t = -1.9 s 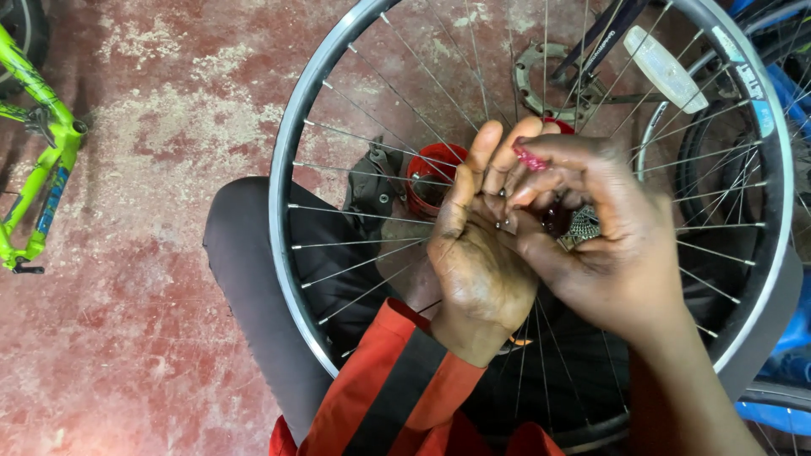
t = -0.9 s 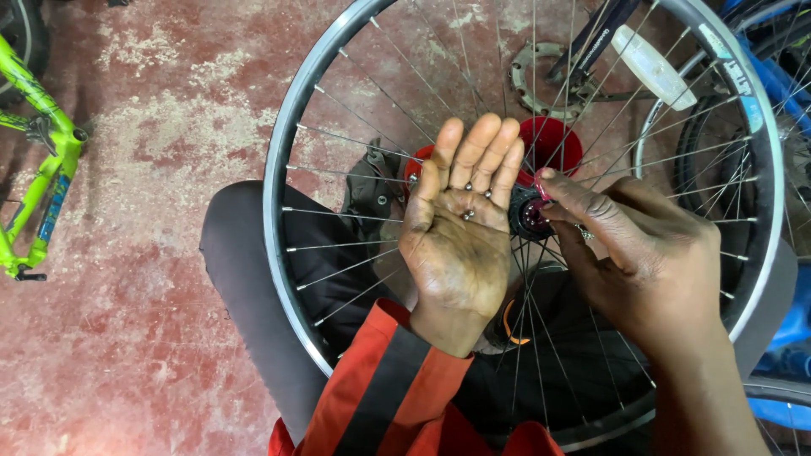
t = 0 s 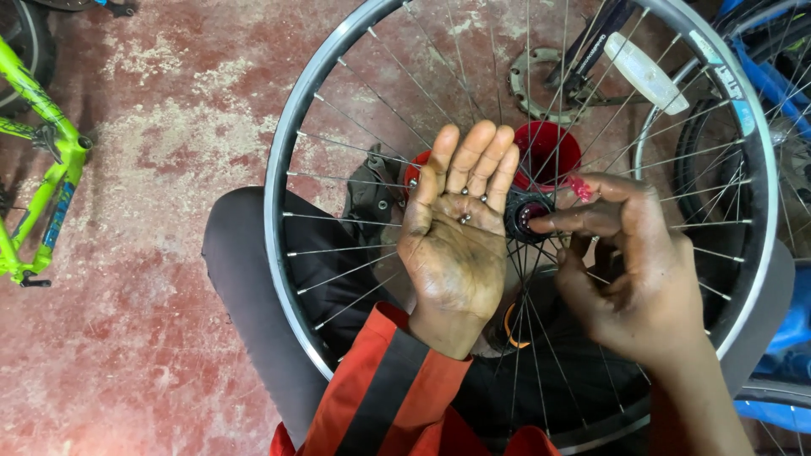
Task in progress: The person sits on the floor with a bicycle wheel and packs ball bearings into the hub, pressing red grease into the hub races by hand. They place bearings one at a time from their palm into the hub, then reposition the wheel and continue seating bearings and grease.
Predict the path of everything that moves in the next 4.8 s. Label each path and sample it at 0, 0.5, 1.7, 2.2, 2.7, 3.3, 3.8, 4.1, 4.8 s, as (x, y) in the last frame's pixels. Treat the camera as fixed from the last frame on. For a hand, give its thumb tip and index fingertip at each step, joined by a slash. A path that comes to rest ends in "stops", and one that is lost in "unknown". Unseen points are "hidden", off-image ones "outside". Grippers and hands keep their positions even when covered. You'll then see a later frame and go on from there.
small steel ball bearing: (468, 217) (470, 216) hidden (492, 228) (496, 224) (499, 230) (540, 222) hidden hidden
small steel ball bearing: (463, 220) (465, 220) hidden (486, 228) (490, 227) (494, 231) (458, 222) stops
small steel ball bearing: (465, 191) (466, 190) hidden hidden (497, 196) (478, 193) (461, 191) stops
left hand: (423, 170)/(452, 132) (423, 170)/(454, 133) (457, 170)/(510, 125) (436, 174)/(490, 127) (428, 172)/(495, 124) (434, 171)/(499, 125) (407, 170)/(449, 129) (406, 170)/(451, 132) (409, 171)/(455, 132)
right hand: (570, 258)/(586, 184) (570, 261)/(605, 184) (511, 252)/(489, 190) (505, 259)/(487, 198) (514, 251)/(513, 204) (519, 257)/(507, 188) (555, 240)/(582, 163) (550, 243)/(554, 181) (569, 277)/(555, 222)

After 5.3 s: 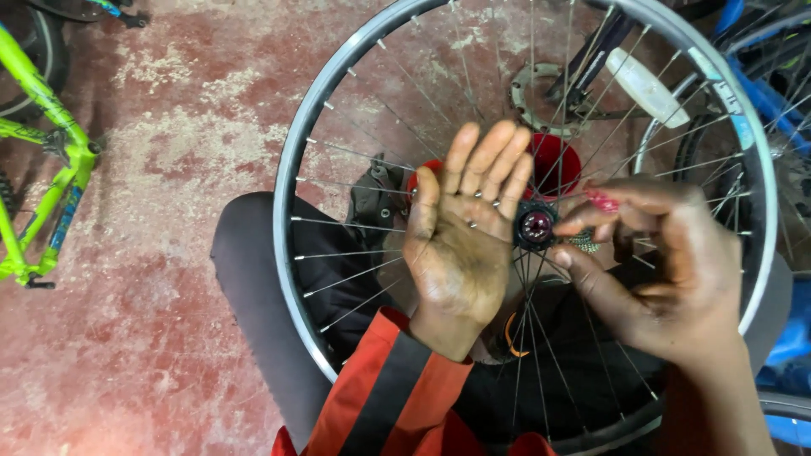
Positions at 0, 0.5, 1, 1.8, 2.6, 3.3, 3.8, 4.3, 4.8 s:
spoked bicycle wheel: (530, 223) (530, 223) (530, 223) (530, 223) (530, 223) (530, 223) (530, 223) (534, 223) (563, 195)
small steel ball bearing: (473, 225) hidden hidden (529, 228) (541, 224) hidden hidden hidden hidden
small steel ball bearing: (478, 195) hidden hidden (490, 196) (471, 194) (468, 195) (466, 193) (443, 153) (491, 117)
small steel ball bearing: (495, 203) hidden hidden (509, 207) (489, 204) (486, 205) (484, 202) (464, 162) (511, 130)
left hand: (417, 171)/(473, 127) (435, 172)/(507, 127) (435, 173)/(503, 126) (431, 174)/(485, 125) (417, 173)/(468, 127) (415, 173)/(465, 128) (408, 171)/(460, 129) (378, 120)/(436, 77) (433, 69)/(503, 27)
right hand: (560, 250)/(599, 190) (508, 250)/(490, 192) (503, 257)/(512, 193) (546, 249)/(576, 180) (556, 238)/(567, 181) (577, 284)/(575, 215) (567, 279)/(563, 165) (552, 272)/(583, 171) (537, 216)/(650, 155)

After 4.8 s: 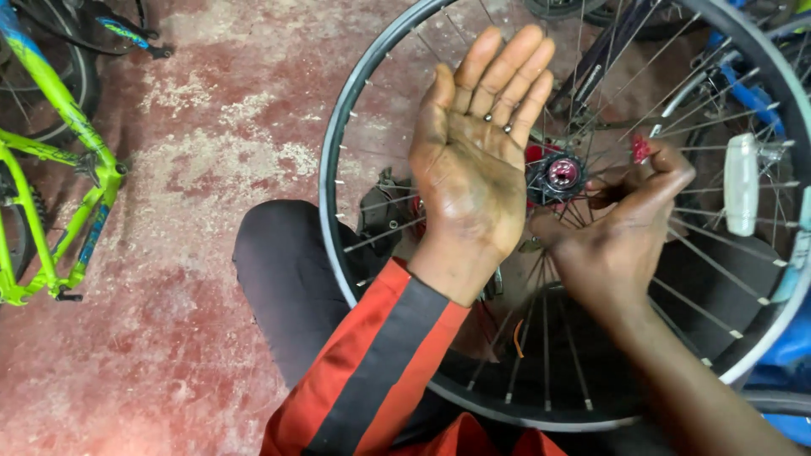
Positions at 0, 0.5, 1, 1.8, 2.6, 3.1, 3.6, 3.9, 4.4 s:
spoked bicycle wheel: (560, 190) (514, 220) stops
small steel ball bearing: (488, 117) (481, 164) (467, 177) (464, 202) (472, 213) (477, 220) (506, 206) (522, 197) (521, 216)
small steel ball bearing: (507, 128) (497, 173) (460, 212) (465, 214) (469, 221) (472, 225) (476, 228) (454, 222) (450, 218)
left hand: (433, 74)/(496, 35) (429, 131)/(479, 106) (434, 159)/(448, 114) (437, 158)/(458, 111) (436, 162)/(481, 118) (425, 165)/(466, 122) (430, 167)/(473, 125) (408, 163)/(442, 125) (404, 162)/(438, 125)
right hand: (536, 211)/(640, 149) (526, 239)/(613, 198) (572, 218)/(671, 168) (539, 229)/(632, 165) (485, 235)/(458, 194) (490, 236)/(467, 190) (499, 244)/(492, 175) (539, 221)/(562, 135) (533, 233)/(549, 170)

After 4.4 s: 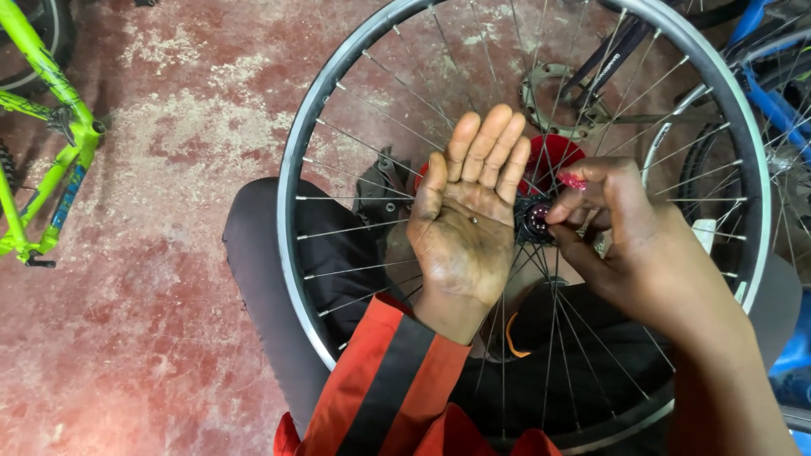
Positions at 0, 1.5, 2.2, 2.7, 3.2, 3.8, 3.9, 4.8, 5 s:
small steel ball bearing: (474, 219) (490, 224) (523, 222) (547, 220) hidden hidden hidden hidden hidden
left hand: (428, 156)/(472, 119) (437, 155)/(500, 105) (448, 156)/(507, 101) (428, 153)/(488, 102) (422, 152)/(483, 100) stops
right hand: (556, 240)/(582, 175) (537, 246)/(568, 172) (545, 230)/(579, 153) (560, 232)/(587, 158) (583, 261)/(583, 192) (585, 273)/(562, 220) (589, 274)/(560, 209) (604, 254)/(564, 201) (590, 252)/(544, 205)

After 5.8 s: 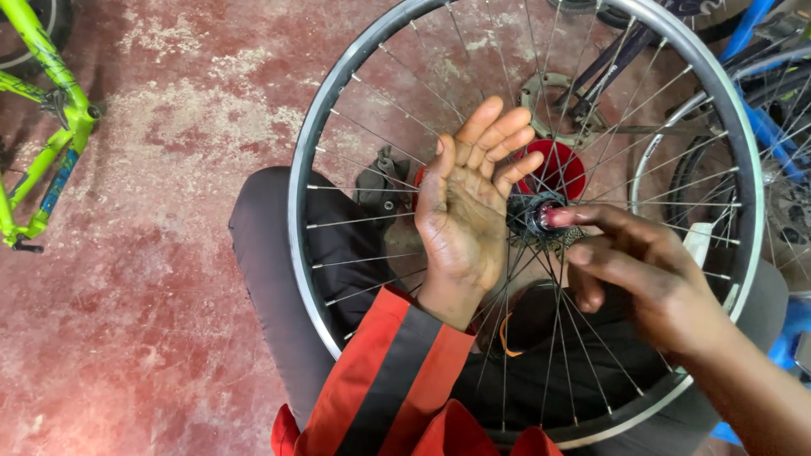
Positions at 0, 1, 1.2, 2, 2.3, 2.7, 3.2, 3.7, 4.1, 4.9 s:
spoked bicycle wheel: (532, 217) (532, 217) (532, 217) (532, 217) (532, 217) (532, 217) (532, 217) (538, 219) (564, 166) (476, 129)
left hand: (437, 145)/(499, 104) (433, 143)/(497, 103) (430, 142)/(493, 102) (433, 146)/(497, 108) (432, 145)/(495, 108) (436, 145)/(498, 109) (447, 150)/(507, 114) (526, 266)/(525, 168) (551, 196)/(554, 114) (484, 149)/(489, 122)
right hand: (578, 259)/(551, 226) (544, 277)/(538, 216) (585, 274)/(565, 239) (585, 267)/(568, 205) (566, 291)/(570, 240) (570, 278)/(566, 222) (566, 283)/(566, 213) (586, 294)/(650, 221) (675, 320)/(790, 235) (743, 208)/(796, 164)

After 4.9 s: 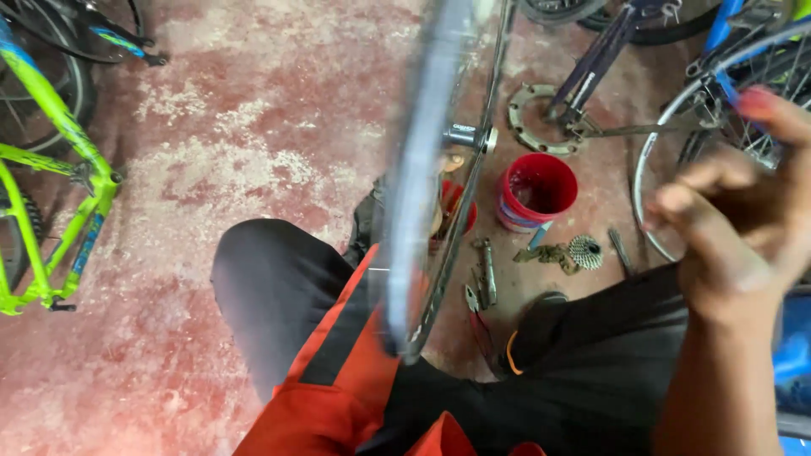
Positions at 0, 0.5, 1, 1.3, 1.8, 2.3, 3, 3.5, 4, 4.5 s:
spoked bicycle wheel: (446, 139) (424, 135) (422, 140) (422, 140) (425, 144) (422, 146) (420, 145) (418, 152) (426, 151) (454, 174)
left hand: (448, 159)/(451, 133) (437, 161)/(445, 154) (437, 164)/(446, 154) (440, 165)/(448, 156) (440, 169)/(445, 163) (441, 171)/(446, 164) (438, 169)/(448, 162) (441, 172)/(451, 165) (449, 171)/(456, 166) (457, 182)/(464, 180)
right hand: (677, 187)/(713, 139) (527, 174)/(523, 109) (514, 171)/(503, 115) (520, 163)/(494, 123) (521, 174)/(512, 120) (511, 179)/(495, 128) (517, 177)/(500, 127) (542, 136)/(505, 125) (496, 185)/(510, 141) (569, 134)/(553, 99)

